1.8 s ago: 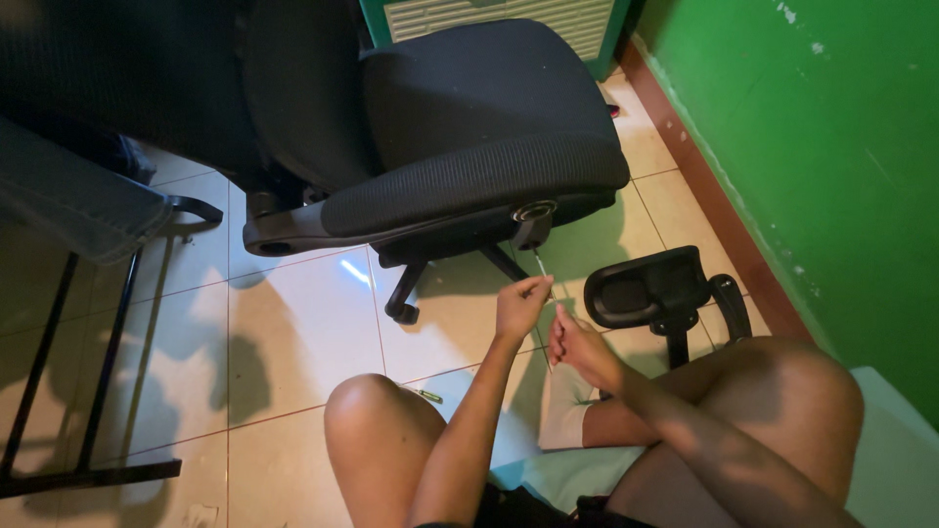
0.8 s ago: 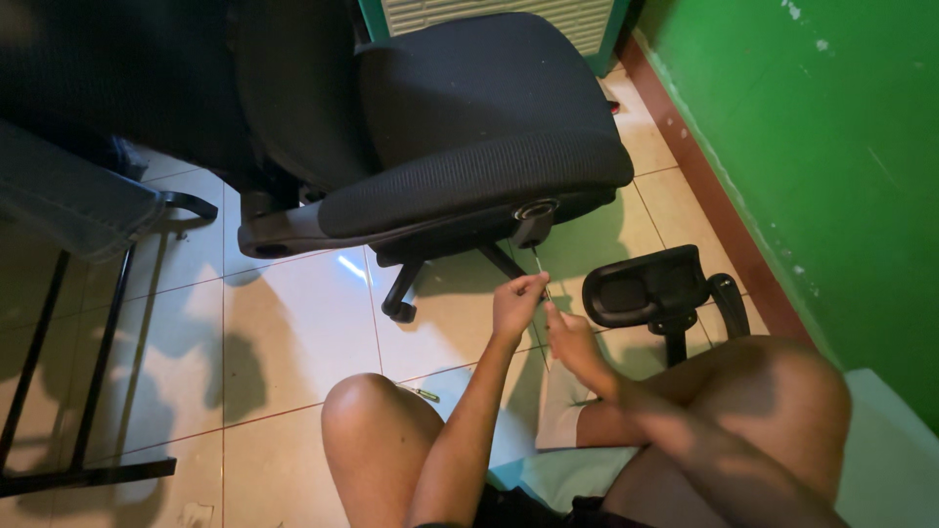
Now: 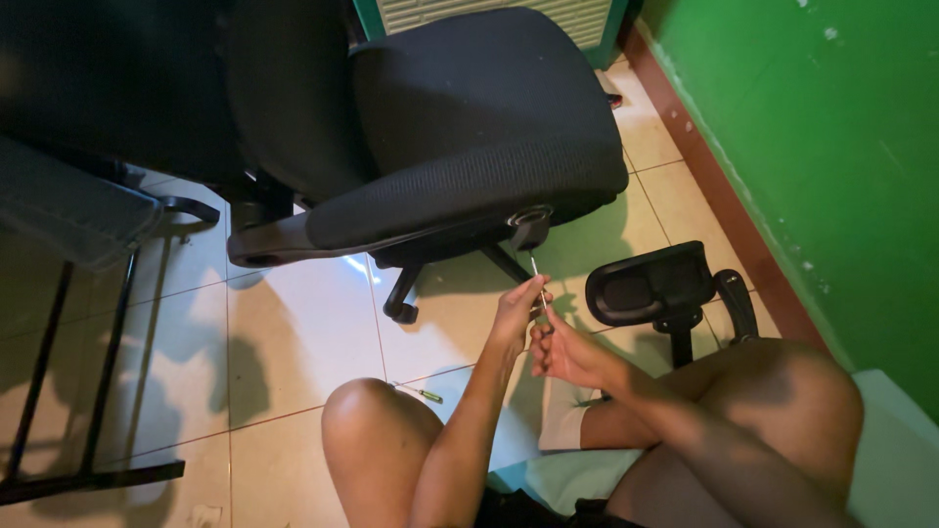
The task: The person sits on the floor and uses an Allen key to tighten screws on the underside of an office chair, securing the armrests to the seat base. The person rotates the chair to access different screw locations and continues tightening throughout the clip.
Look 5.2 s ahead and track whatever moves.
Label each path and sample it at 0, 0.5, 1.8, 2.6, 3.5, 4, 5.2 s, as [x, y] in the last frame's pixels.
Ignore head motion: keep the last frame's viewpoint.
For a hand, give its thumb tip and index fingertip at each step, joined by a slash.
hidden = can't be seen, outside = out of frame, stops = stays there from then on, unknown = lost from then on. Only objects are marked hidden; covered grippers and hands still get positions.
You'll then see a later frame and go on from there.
right hand: [551, 307]/[543, 340] [539, 317]/[553, 340] [540, 328]/[568, 336] [540, 319]/[571, 335] [551, 315]/[534, 347] [551, 318]/[557, 335] [538, 321]/[562, 332]

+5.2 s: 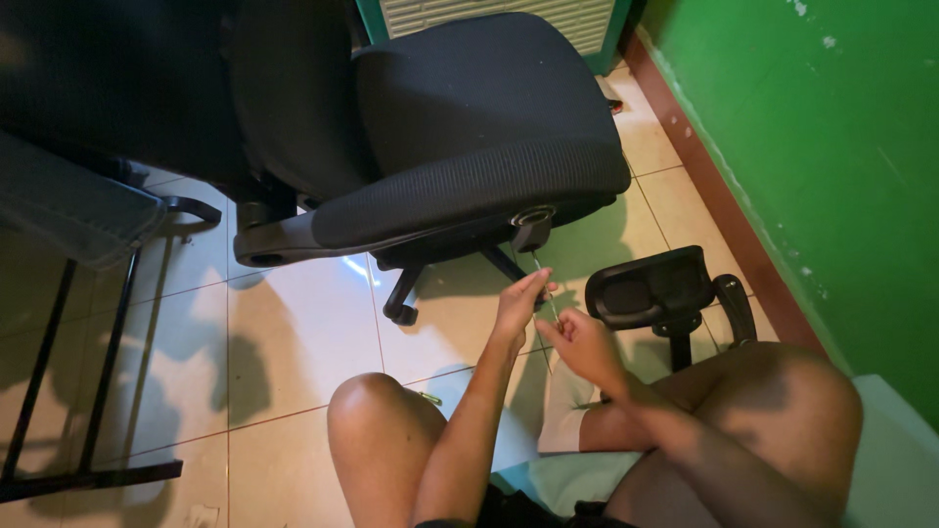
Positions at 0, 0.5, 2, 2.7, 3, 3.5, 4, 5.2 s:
right hand: [539, 324]/[563, 334] [563, 308]/[565, 337] [579, 306]/[559, 352] [550, 320]/[547, 351] [548, 327]/[564, 334] [552, 319]/[547, 328] [543, 338]/[544, 318] [559, 317]/[555, 341]

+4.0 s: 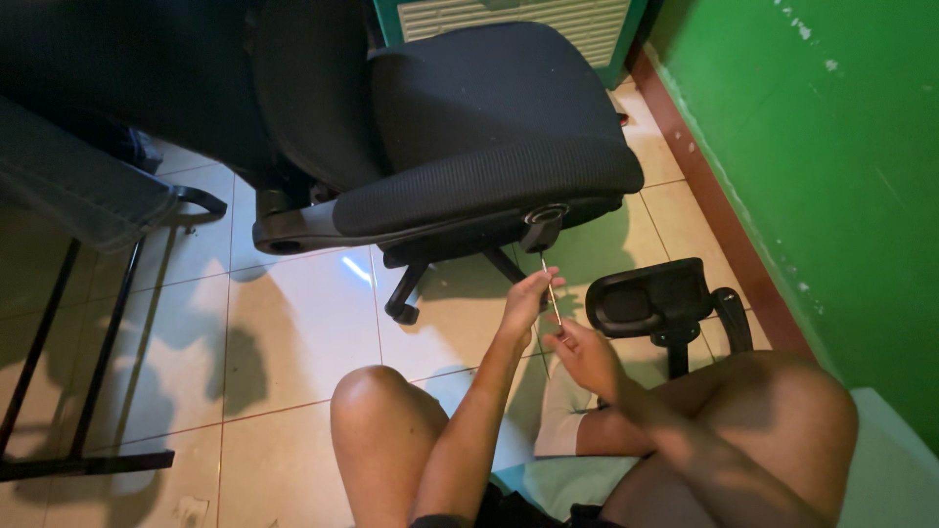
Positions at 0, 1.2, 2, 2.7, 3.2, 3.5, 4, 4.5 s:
right hand: [547, 340]/[548, 320] [563, 320]/[558, 344] [562, 318]/[564, 344] [574, 317]/[564, 343] [547, 329]/[574, 344] [574, 311]/[568, 341] [569, 302]/[565, 333] [564, 312]/[565, 333]

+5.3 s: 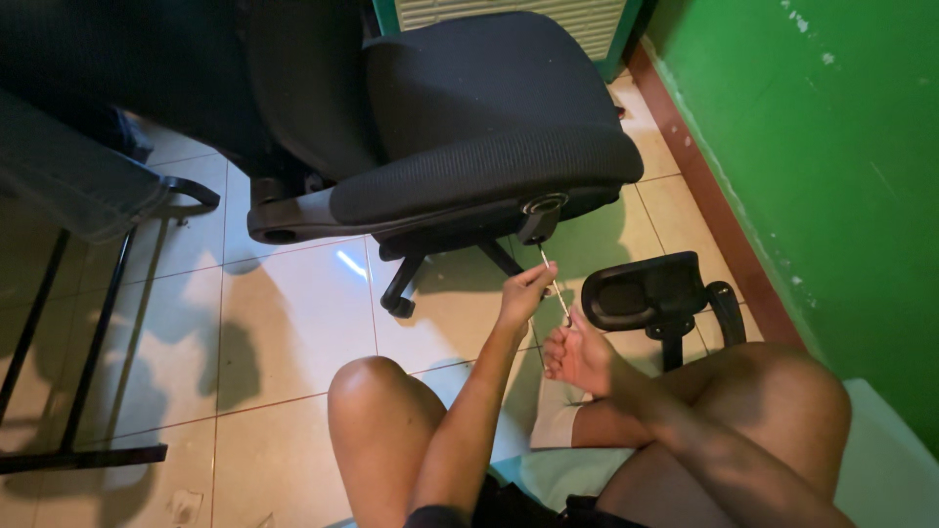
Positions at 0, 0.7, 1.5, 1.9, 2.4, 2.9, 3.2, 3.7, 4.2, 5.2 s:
right hand: [574, 306]/[564, 341] [568, 323]/[565, 316] [558, 325]/[578, 337] [570, 309]/[548, 347] [565, 315]/[577, 324] [572, 299]/[560, 330] [568, 312]/[558, 337] [553, 325]/[576, 338] [572, 305]/[577, 340] [558, 312]/[568, 336]

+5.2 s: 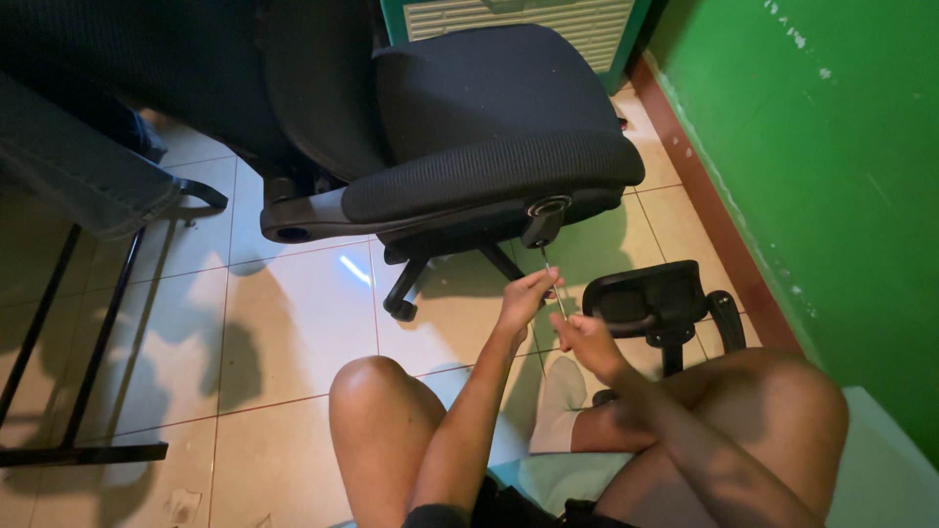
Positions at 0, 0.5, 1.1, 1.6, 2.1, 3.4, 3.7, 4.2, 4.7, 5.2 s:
long silver Allen key: [556, 290] [553, 291] [552, 288] [559, 292] [560, 291] [550, 293] [554, 295] [553, 312] [452, 329] [415, 323]
black office chair: [430, 147] [430, 147] [430, 147] [430, 147] [430, 147] [430, 147] [430, 147] [430, 147] [430, 147] [449, 147]
left hand: [554, 275]/[558, 274] [549, 276]/[559, 272] [555, 278]/[557, 274] [556, 278]/[561, 275] [554, 277]/[561, 272] [548, 280]/[557, 278] [551, 280]/[559, 280] [545, 283]/[552, 291] [275, 251]/[261, 220] [309, 231]/[294, 204]
right hand: [555, 319]/[564, 342] [568, 308]/[557, 345] [556, 322]/[582, 339] [580, 313]/[564, 343] [581, 305]/[557, 349] [560, 318]/[553, 337] [562, 319]/[560, 338] [556, 331]/[557, 346] [497, 373]/[504, 390] [463, 376]/[468, 397]

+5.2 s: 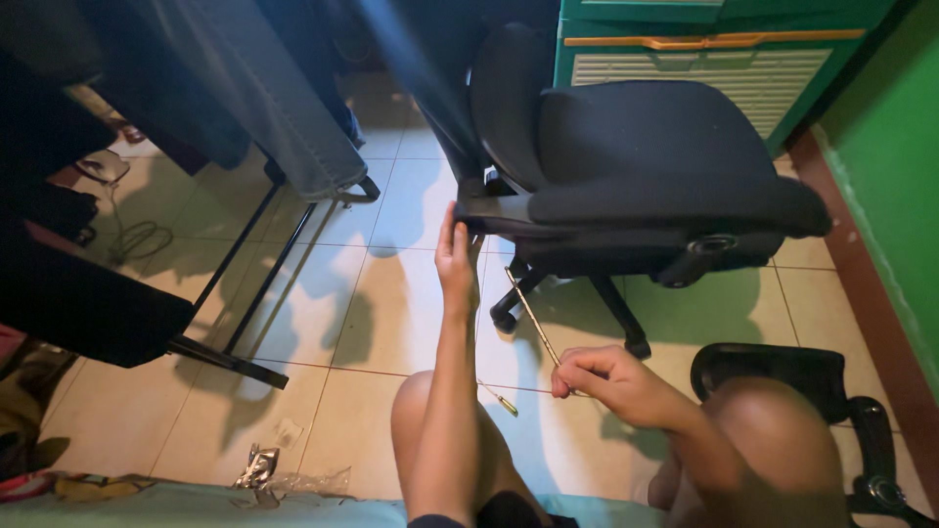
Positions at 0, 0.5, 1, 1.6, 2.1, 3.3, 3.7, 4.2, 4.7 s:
long silver Allen key: [533, 317] [546, 307] [549, 301] [554, 301] [555, 301] [560, 311] [561, 318] [549, 312] [559, 313]
left hand: [460, 225]/[454, 202] [500, 253]/[484, 229] [509, 260]/[492, 235] [515, 263]/[498, 238] [516, 262]/[498, 239] [535, 260]/[552, 268] stops
right hand: [565, 373]/[563, 395] [574, 363]/[575, 387] [575, 356]/[573, 380] [572, 348]/[572, 373] [577, 341]/[573, 369] [589, 339]/[575, 375] [568, 351]/[590, 375] [559, 360]/[566, 390] [594, 308]/[559, 360]

